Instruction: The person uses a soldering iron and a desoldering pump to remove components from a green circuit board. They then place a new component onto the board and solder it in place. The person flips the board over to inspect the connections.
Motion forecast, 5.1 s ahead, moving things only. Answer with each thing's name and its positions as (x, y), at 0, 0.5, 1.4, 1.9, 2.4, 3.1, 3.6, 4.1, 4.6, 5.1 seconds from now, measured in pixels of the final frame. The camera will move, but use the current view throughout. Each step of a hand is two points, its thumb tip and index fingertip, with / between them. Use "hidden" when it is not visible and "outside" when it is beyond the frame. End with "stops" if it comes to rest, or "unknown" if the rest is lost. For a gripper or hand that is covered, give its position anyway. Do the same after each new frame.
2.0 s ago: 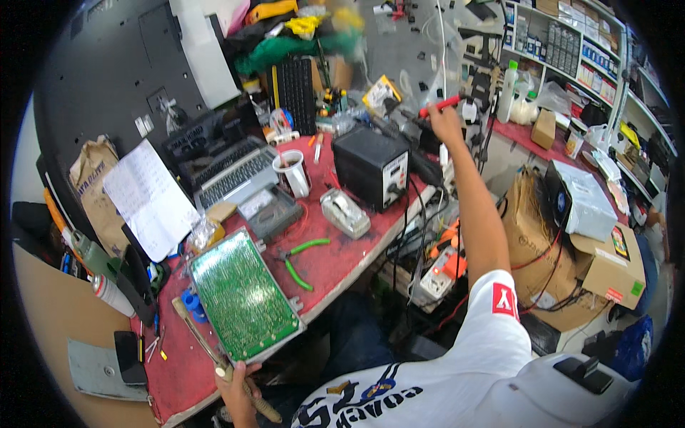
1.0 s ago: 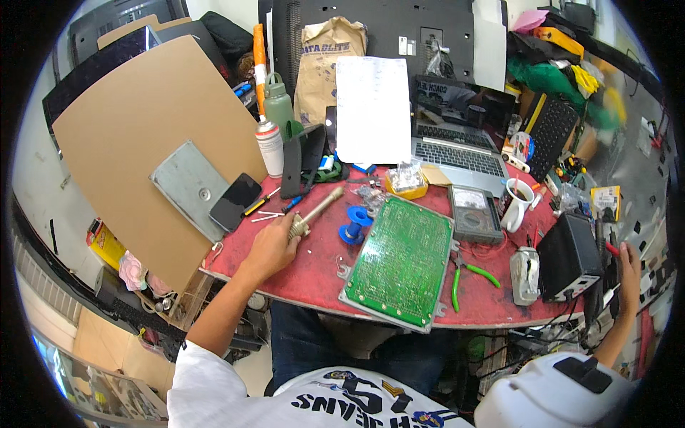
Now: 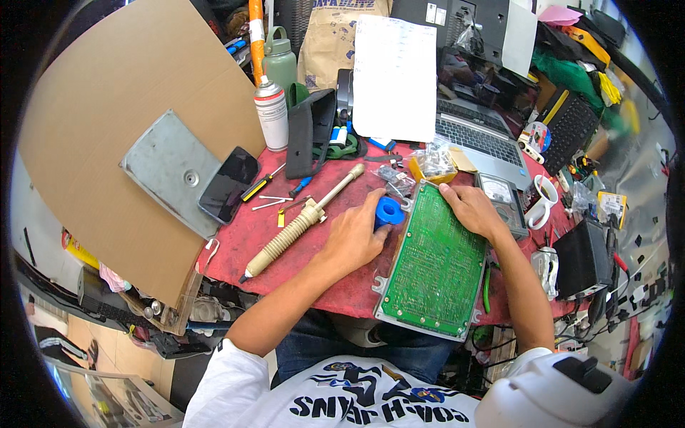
blue solder wire spool: (387, 215) (371, 212) (337, 205) stops
left hand: (383, 228)/(375, 191) (380, 212)/(365, 165) (420, 203)/(407, 182) stops
right hand: (442, 189)/(450, 202) (433, 203)/(439, 207) (431, 214)/(435, 208) (431, 215)/(435, 208) (430, 215)/(433, 208) (429, 216)/(432, 208) (428, 216)/(433, 209) (429, 216)/(432, 207) (428, 217)/(433, 210) (432, 217)/(438, 208)

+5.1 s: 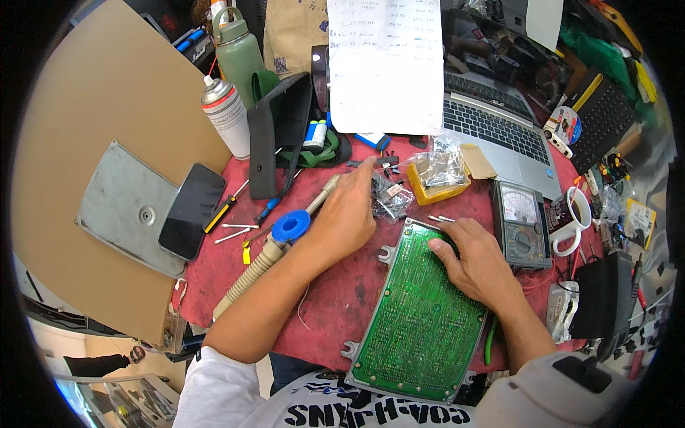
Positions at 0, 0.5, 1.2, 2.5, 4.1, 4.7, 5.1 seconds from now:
small clear plastic bags of components: (392, 197) (385, 199) (374, 197) (376, 191) (373, 178) (376, 177) (384, 168)
left hand: (365, 198)/(373, 159) (379, 198)/(376, 158) (376, 206)/(385, 176) (383, 192)/(379, 180) (377, 172)/(373, 171) (378, 175)/(375, 173) (382, 169)/(385, 167)
right hand: (434, 244)/(443, 228) (433, 210)/(429, 189) (409, 192)/(407, 182) (417, 186)/(412, 175) (432, 206)/(430, 203) (436, 199)/(428, 192) (428, 168)/(428, 170)

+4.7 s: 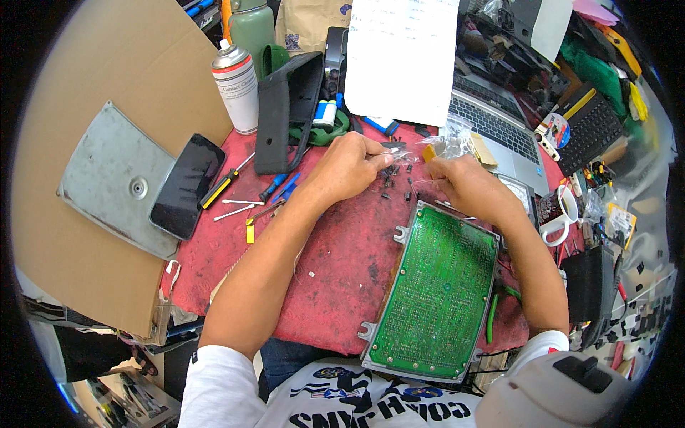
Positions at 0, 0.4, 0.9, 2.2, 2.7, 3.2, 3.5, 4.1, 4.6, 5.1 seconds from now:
small clear plastic bags of components: (400, 157) (409, 150) (402, 149) (392, 166) (388, 163) (383, 149) (390, 162) (405, 175) hidden hidden
left hand: (388, 159)/(383, 157) (393, 153)/(393, 153) (395, 149)/(395, 155) (390, 148)/(390, 142) (391, 141)/(389, 140) (384, 119)/(384, 119) (393, 141)/(388, 137) (402, 182)/(404, 170) (427, 171)/(421, 166) (429, 182)/(428, 179)
right hand: (441, 186)/(433, 179) (438, 156)/(436, 158) (416, 133)/(411, 132) (414, 179)/(413, 155) (399, 187)/(409, 172) (398, 154)/(400, 156) (423, 170)/(424, 171) (435, 168)/(436, 162) (442, 180)/(446, 157) (446, 188)/(447, 178)

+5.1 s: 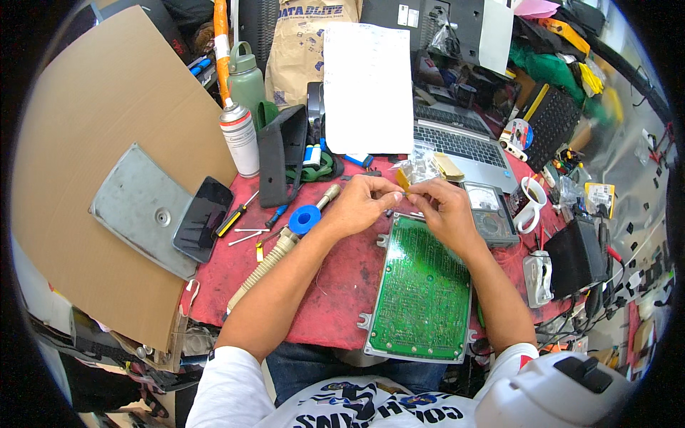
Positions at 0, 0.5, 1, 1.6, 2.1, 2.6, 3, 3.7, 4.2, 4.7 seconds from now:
green circuit board in metal frame: (422, 289) (422, 289) (422, 289) (422, 289) (422, 288) (411, 289) (406, 292) (406, 283) stops
small black capacitor: (406, 193) (406, 195) (407, 194) (414, 176) (420, 209) (425, 249) (429, 286) (404, 282) (396, 289) (403, 286)
left hand: (401, 197)/(401, 196) (399, 198)/(401, 196) (401, 195)/(402, 200) (411, 286)/(407, 245) (404, 340)/(432, 318) (355, 296)/(360, 280) (353, 288)/(361, 275) (354, 293)/(352, 258) (353, 302)/(353, 260) (354, 303)/(352, 258)
right hand: (415, 198)/(414, 191) (414, 200)/(413, 196) (411, 200)/(409, 199) (417, 177)/(414, 180) (433, 200)/(433, 198) (505, 157)/(497, 159) (441, 285)/(433, 278) (413, 286)/(414, 279) stops

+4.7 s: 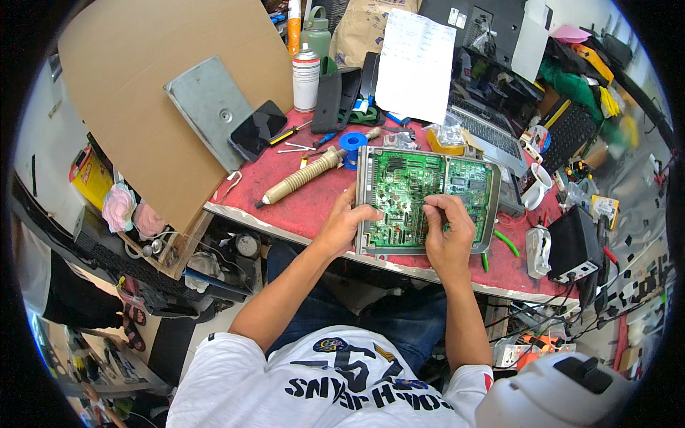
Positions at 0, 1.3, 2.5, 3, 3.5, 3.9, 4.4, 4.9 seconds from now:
small black capacitor: (423, 203) (401, 191) stops
right hand: (428, 208)/(430, 201) (417, 193)/(407, 187) (417, 196)/(406, 188) (416, 196)/(405, 187) (415, 194)/(407, 187) (418, 195)/(407, 188) (417, 197)/(406, 188) (411, 200)/(399, 186)

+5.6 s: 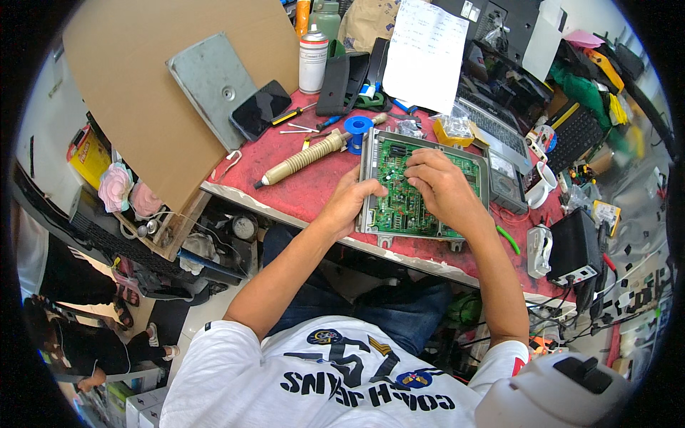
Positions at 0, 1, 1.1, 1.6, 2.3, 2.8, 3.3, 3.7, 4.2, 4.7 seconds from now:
green circuit board in metal frame: (423, 186) (422, 186) (422, 186) (423, 187) (443, 184) (443, 193) (459, 204) (460, 215) (448, 190) (429, 196)
left hand: (384, 190)/(389, 168) (383, 191)/(388, 168) (382, 191)/(388, 169) (382, 190)/(389, 168) (386, 158)/(398, 162) (400, 166)/(384, 143) (393, 255)/(423, 145) (398, 233)/(432, 186) (410, 193)/(417, 165) (399, 185)/(403, 180)
right hand: (413, 182)/(412, 173) (409, 186)/(405, 178) (409, 186)/(404, 178) (436, 193)/(442, 170) (442, 240)/(452, 222) (452, 252)/(449, 234) (467, 254)/(481, 229) (494, 251)/(511, 215) (475, 150)/(469, 147) (434, 158)/(449, 176)

